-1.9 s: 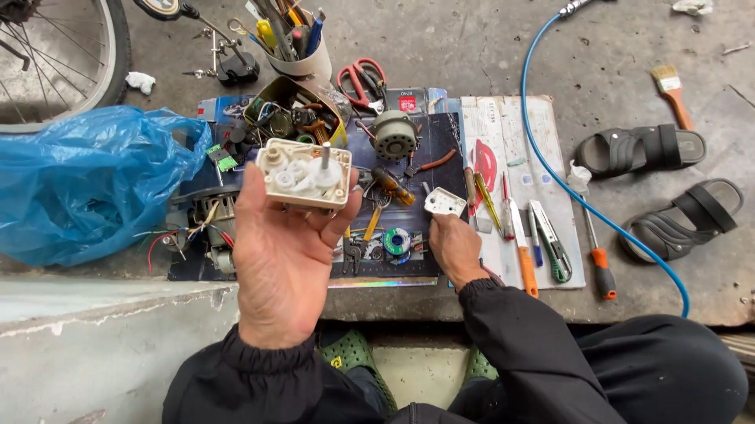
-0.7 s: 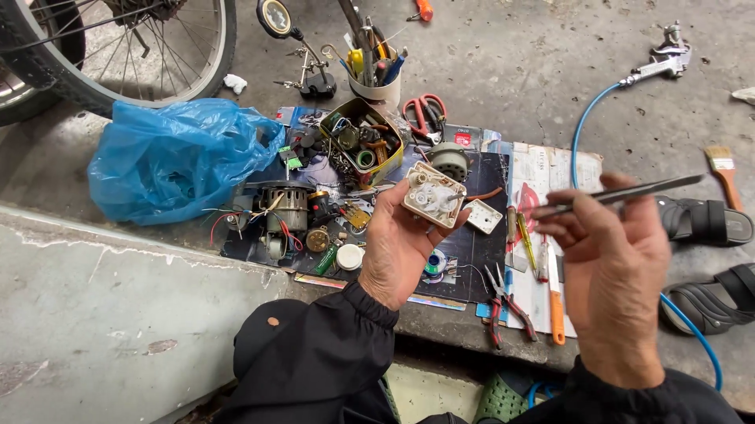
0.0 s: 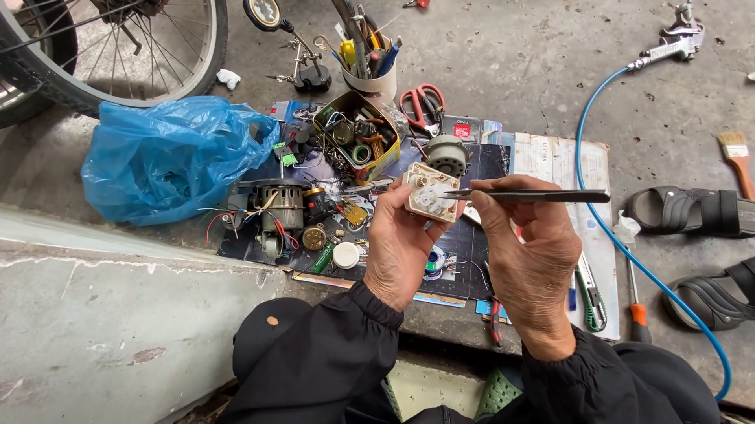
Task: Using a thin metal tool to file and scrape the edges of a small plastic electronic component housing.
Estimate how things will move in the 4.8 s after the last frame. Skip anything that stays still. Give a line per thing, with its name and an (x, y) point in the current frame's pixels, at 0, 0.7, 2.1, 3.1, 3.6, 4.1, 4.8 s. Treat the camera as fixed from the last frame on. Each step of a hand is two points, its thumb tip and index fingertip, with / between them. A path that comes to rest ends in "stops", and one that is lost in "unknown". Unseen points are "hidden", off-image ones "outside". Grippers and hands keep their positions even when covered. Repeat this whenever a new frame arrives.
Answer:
cream plastic gear housing: (432, 193) (433, 194) (442, 246) (435, 250) (437, 264) (438, 262) (446, 242)
long metal tweezers: (528, 194) (526, 191) (548, 184) (581, 185) (501, 224) (496, 224) (544, 236)
small translucent white plastic gear piece: hidden hidden (461, 203) (449, 211) (461, 226) (460, 228) (506, 197)
left hand: (404, 191)/(421, 170) (407, 191)/(421, 167) (439, 214)/(444, 211) (433, 218)/(435, 217) (449, 228)/(450, 229) (446, 221)/(449, 229) (429, 210)/(455, 214)
right hand: (474, 206)/(497, 181) (473, 202)/(495, 181) (504, 191)/(523, 177) (557, 186)/(544, 180) (473, 230)/(466, 208) (476, 236)/(473, 227) (524, 203)/(517, 206)

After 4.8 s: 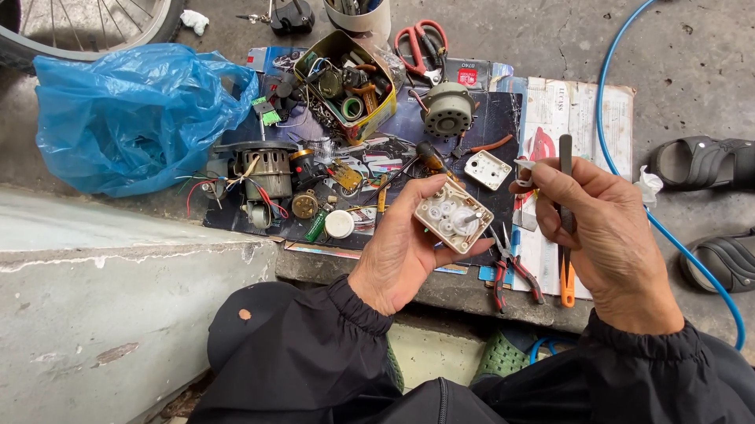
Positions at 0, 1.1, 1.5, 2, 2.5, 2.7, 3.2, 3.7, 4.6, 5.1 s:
cream plastic gear housing: (453, 217) (459, 213) (462, 214) (462, 214) (462, 213) (462, 213) (462, 210) (460, 206) (455, 191) (456, 195)
long metal tweezers: (566, 210) (545, 213) (528, 220) (538, 227) (539, 230) (540, 230) (533, 230) (528, 224) (509, 254) (503, 255)
small translucent white plastic gear piece: (524, 164) (501, 184) (475, 204) (467, 209) (467, 206) (469, 206) (470, 206) hidden hidden hidden
left hand: (434, 182)/(463, 184) (431, 189)/(461, 187) (440, 190)/(463, 191) (442, 190)/(465, 184) (441, 191)/(461, 181) (439, 193)/(461, 181) (455, 201)/(464, 182) (457, 208)/(457, 179) (443, 198)/(446, 164) (444, 202)/(447, 165)
right hand: (545, 171)/(536, 174) (523, 188)/(516, 182) (499, 203)/(493, 204) (491, 210)/(487, 211) (490, 207)/(488, 207) (491, 204)/(491, 210) (484, 205)/(482, 210) (485, 201)/(478, 212) (482, 213)/(482, 192) (478, 214)/(482, 195)

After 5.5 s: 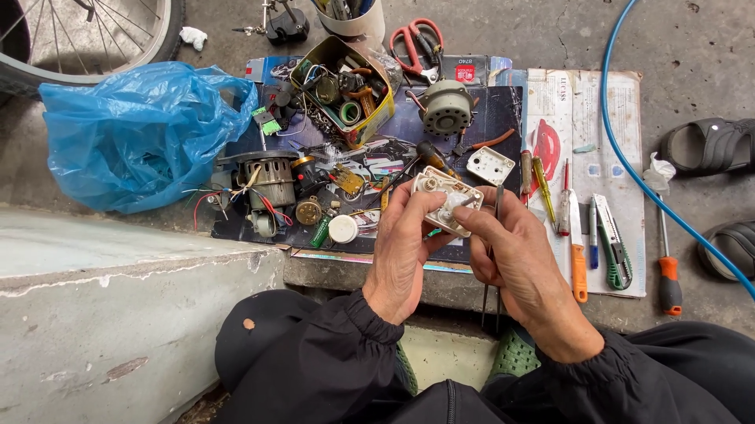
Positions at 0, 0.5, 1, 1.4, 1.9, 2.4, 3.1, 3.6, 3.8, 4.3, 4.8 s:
cream plastic gear housing: (446, 200) (457, 197) (457, 200) (455, 201) (454, 201) (455, 203) (443, 202) (417, 220) (421, 234) (436, 267) (463, 281)
long metal tweezers: (494, 254) (503, 252) (501, 251) (503, 254) (510, 253) (512, 254) (515, 221) (516, 219) (553, 225) (669, 296) outside
left hand: (432, 198)/(442, 182) (454, 185)/(449, 182) (445, 186)/(443, 181) (439, 191)/(441, 179) (435, 182)/(448, 181) (427, 182)/(443, 176) (405, 185)/(438, 174) (377, 210)/(414, 195) (378, 225)/(419, 206) (384, 246)/(442, 226) (405, 259)/(461, 237)
right hand: (465, 212)/(463, 199) (474, 205)/(478, 193) (472, 212)/(480, 195) (470, 212)/(478, 193) (477, 211)/(476, 195) (482, 211)/(480, 196) (527, 188)/(506, 216) (486, 231)/(490, 223) (503, 229)/(518, 213) (607, 281)/(659, 271) (558, 360)/(623, 347)

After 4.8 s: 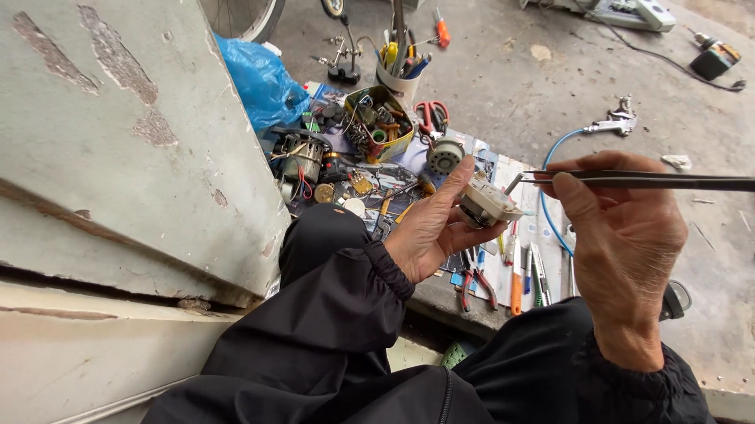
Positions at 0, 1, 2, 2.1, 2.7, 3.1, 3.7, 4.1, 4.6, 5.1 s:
cream plastic gear housing: (487, 203) (499, 209) (485, 196) (483, 192) (465, 195) stops
long metal tweezers: (643, 180) (697, 193) (620, 189) (616, 192) (570, 200) (546, 202) (539, 200) stops
left hand: (466, 167)/(485, 186) (478, 167)/(495, 189) (470, 167)/(484, 183) (466, 166)/(480, 181) (448, 172)/(463, 182) (448, 177)/(460, 183) stops
right hand: (558, 188)/(590, 162) (595, 193)/(625, 172) (564, 184)/(579, 176) (558, 187)/(578, 178) (511, 198)/(531, 185) (491, 203)/(510, 183) (487, 203)/(502, 186) stops

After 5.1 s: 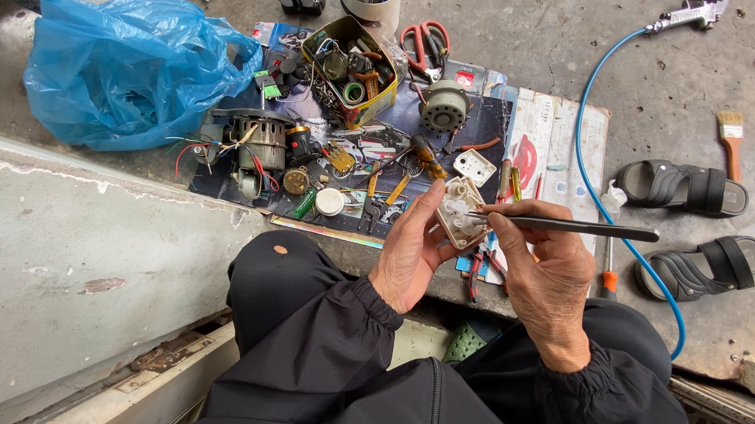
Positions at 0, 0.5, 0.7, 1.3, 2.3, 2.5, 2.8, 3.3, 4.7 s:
long metal tweezers: (564, 225) (563, 224) (565, 224) (564, 225) (560, 227) (560, 227) (559, 227) (560, 232) (552, 262)
left hand: (435, 190)/(458, 189) (437, 192)/(460, 190) (437, 193)/(459, 190) (449, 202)/(459, 190) (442, 199)/(463, 192) (445, 200)/(462, 195) (452, 209)/(458, 194) (445, 211)/(457, 195) (439, 210)/(456, 193)
right hand: (491, 227)/(509, 208) (491, 227)/(509, 207) (493, 225)/(513, 206) (493, 226)/(513, 207) (488, 228)/(507, 210) (489, 230)/(508, 211) (487, 229)/(508, 211) (486, 232)/(506, 212) (477, 245)/(494, 223)

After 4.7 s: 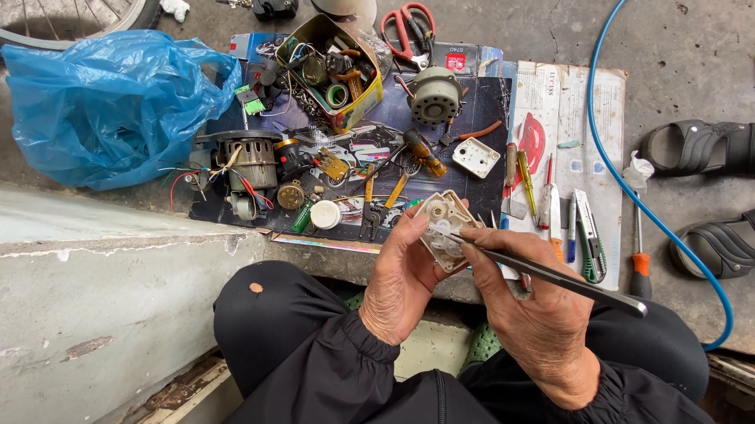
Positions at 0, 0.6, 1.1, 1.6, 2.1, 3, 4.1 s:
long metal tweezers: (547, 273) (542, 268) (542, 265) (545, 261) (543, 262) stops

